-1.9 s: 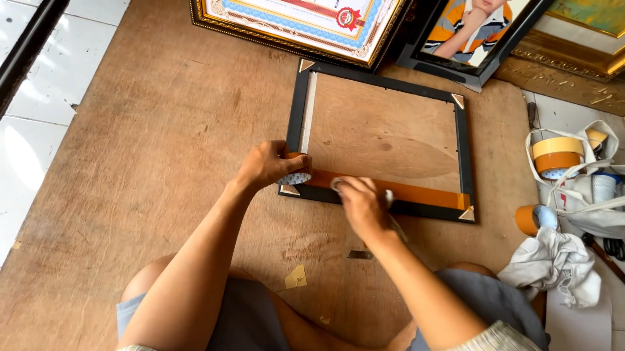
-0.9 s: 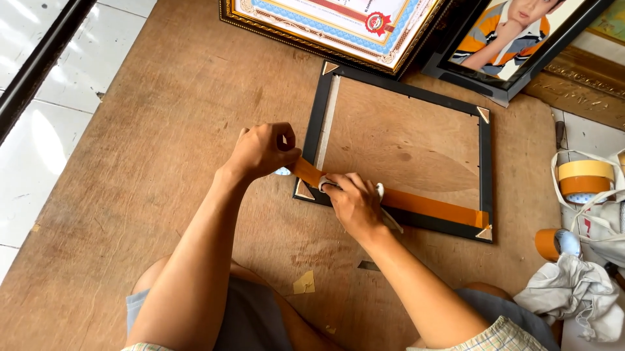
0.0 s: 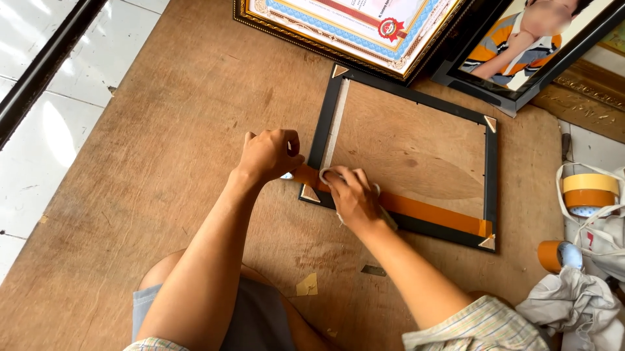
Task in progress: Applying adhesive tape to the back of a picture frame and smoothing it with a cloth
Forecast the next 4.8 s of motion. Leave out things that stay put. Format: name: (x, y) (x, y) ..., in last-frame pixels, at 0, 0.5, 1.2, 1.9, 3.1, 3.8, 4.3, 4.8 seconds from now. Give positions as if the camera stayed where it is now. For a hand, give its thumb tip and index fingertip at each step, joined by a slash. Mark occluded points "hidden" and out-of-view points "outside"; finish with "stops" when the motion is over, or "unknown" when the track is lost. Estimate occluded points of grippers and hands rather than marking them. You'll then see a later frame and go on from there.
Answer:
small white cloth: (369, 193) (338, 189) (321, 206) (345, 226) (323, 195) (460, 259) (474, 257) (399, 222)
left hand: (297, 158)/(293, 155) (299, 162)/(292, 157) (300, 165)/(296, 161) (308, 171)/(310, 171) (308, 179)/(309, 168) (305, 181)/(307, 170) stops
right hand: (332, 186)/(325, 181) (322, 180)/(313, 176) (318, 198)/(312, 199) (338, 205)/(336, 200) (326, 205)/(318, 200) (476, 242)/(489, 224) (484, 246)/(495, 222) (395, 209)/(394, 221)

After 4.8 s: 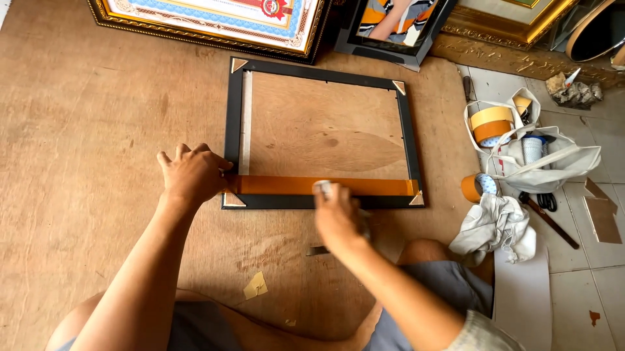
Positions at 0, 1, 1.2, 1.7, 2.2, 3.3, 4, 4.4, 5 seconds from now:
nearly used-up brown tape roll: hidden hidden hidden (220, 197) (202, 199) (198, 195) (200, 196) (195, 196) (241, 226)
small white cloth: (330, 195) (379, 188) (299, 191) (346, 201) (365, 198) stops
small metal cutter blade: (317, 251) (317, 251) (317, 251) (317, 251) (314, 248) (222, 178) (218, 196) (216, 207) (273, 241)
left hand: (225, 182)/(227, 167) (230, 184)/(234, 172) (230, 182)/(233, 173) (234, 181)/(234, 171) (225, 185)/(218, 172) (223, 167)/(223, 166) (215, 168)/(223, 173) (218, 168)/(224, 171) (253, 234)/(261, 219)
right hand: (318, 185)/(324, 196) (381, 179)/(378, 186) (295, 197)/(297, 191) (325, 197)/(333, 182) (321, 255)/(318, 240) (228, 183)/(233, 185) (226, 187)/(226, 187) (229, 209)/(234, 213) (278, 231)/(279, 233)

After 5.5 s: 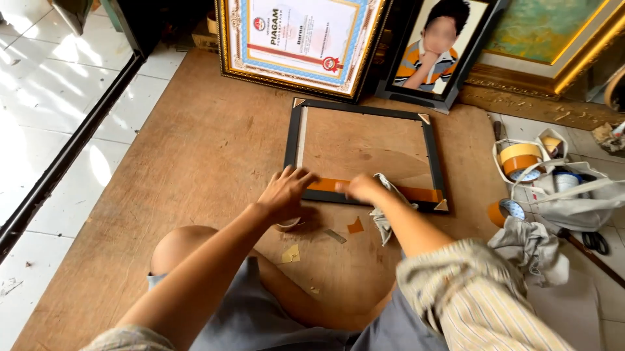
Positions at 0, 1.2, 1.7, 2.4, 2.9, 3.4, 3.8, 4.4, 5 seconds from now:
nearly used-up brown tape roll: (287, 220) (289, 215) (289, 215) (289, 215) (304, 213) (317, 233) stops
small white cloth: (387, 210) (387, 210) (387, 210) (387, 210) (383, 223) (379, 268) stops
left hand: (314, 216)/(316, 184) (368, 262)/(393, 245) (280, 169)/(289, 168) (271, 142)/(269, 142) (298, 234)/(303, 232) (383, 252)/(369, 234) (469, 210)/(464, 200) (445, 203)/(445, 199) (445, 216)/(455, 196)
right hand: (333, 187)/(344, 200) (426, 132)/(431, 145) (140, 341)/outside (332, 233)/(324, 225) (384, 223)/(377, 205) (447, 216)/(444, 211) (505, 184)/(508, 180) (516, 151)/(539, 147) (513, 162)/(550, 158)

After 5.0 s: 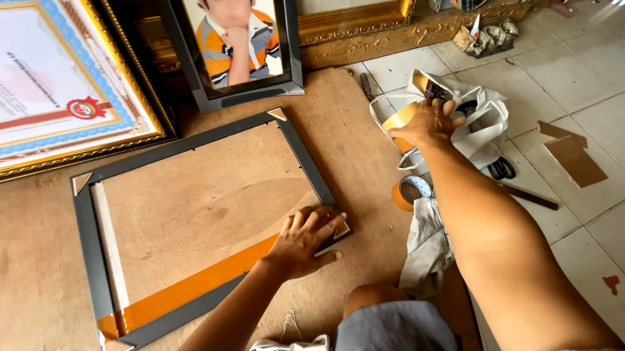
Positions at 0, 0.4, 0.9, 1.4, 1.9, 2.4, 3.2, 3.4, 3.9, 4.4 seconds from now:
yellow tape roll: (400, 121) (370, 144) outside (177, 344) (171, 318) (182, 317) (172, 330) (179, 334) (182, 333) (183, 329)
left hand: (340, 255)/(343, 218) (288, 286)/(279, 242) outside outside outside outside outside outside outside/(199, 350) (183, 349)/(200, 347)
right hand: (389, 131)/(425, 107) (355, 170)/(387, 129) outside/(202, 331) outside/(197, 305) (222, 305)/(232, 292) (217, 302)/(219, 305) outside/(206, 301) outside/(216, 326) outside/(215, 326) outside/(207, 302)

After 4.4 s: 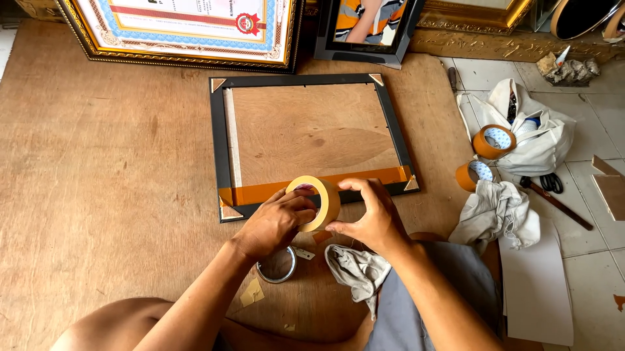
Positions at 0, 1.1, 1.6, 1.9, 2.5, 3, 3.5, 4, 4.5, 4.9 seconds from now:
yellow tape roll: (312, 203) (313, 207) (311, 210) (309, 204) (309, 205) (287, 202) (242, 213) (238, 213) hidden hidden
left hand: (305, 219)/(314, 223) (305, 222)/(313, 228) (306, 224)/(313, 231) (304, 221)/(309, 226) (303, 222)/(310, 226) (292, 223)/(295, 192) (261, 203)/(254, 187) (262, 199)/(263, 202) (255, 195)/(260, 207) (252, 193)/(262, 201)
right hand: (327, 226)/(343, 185) (328, 231)/(334, 187) (328, 232)/(330, 190) (324, 226)/(331, 180) (325, 223)/(334, 186) (392, 165)/(388, 164) (418, 170)/(422, 171) (415, 176)/(418, 176) stops

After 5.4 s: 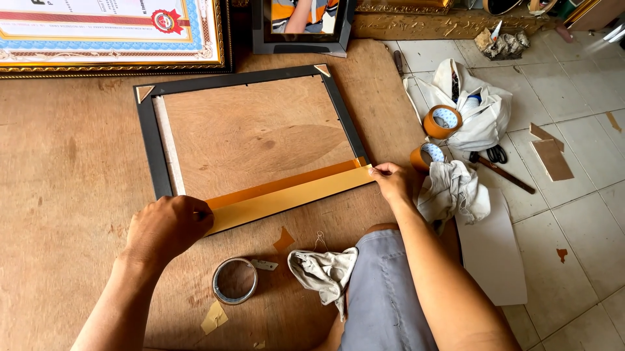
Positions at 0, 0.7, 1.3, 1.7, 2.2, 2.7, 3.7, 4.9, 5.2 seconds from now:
small white cloth: (323, 273) (323, 273) (323, 273) (323, 273) (323, 273) (323, 273) (323, 273) (331, 221) (354, 214)
yellow tape roll: hidden hidden hidden (115, 246) (100, 244) (70, 249) stops
left hand: (195, 219)/(209, 219) (199, 220)/(206, 221) (203, 218)/(207, 217) (142, 228)/(134, 212) (131, 229)/(116, 216) (113, 227)/(117, 224) (114, 228)/(113, 223) (138, 228)/(145, 216) (142, 230)/(145, 218)
right hand: (370, 169)/(373, 168) (376, 176)/(376, 173) (372, 164)/(373, 171) (368, 165)/(373, 172) (366, 163)/(375, 167) (365, 164)/(374, 169) (289, 262)/(300, 239) (311, 195)/(308, 190) (345, 190)/(344, 184)

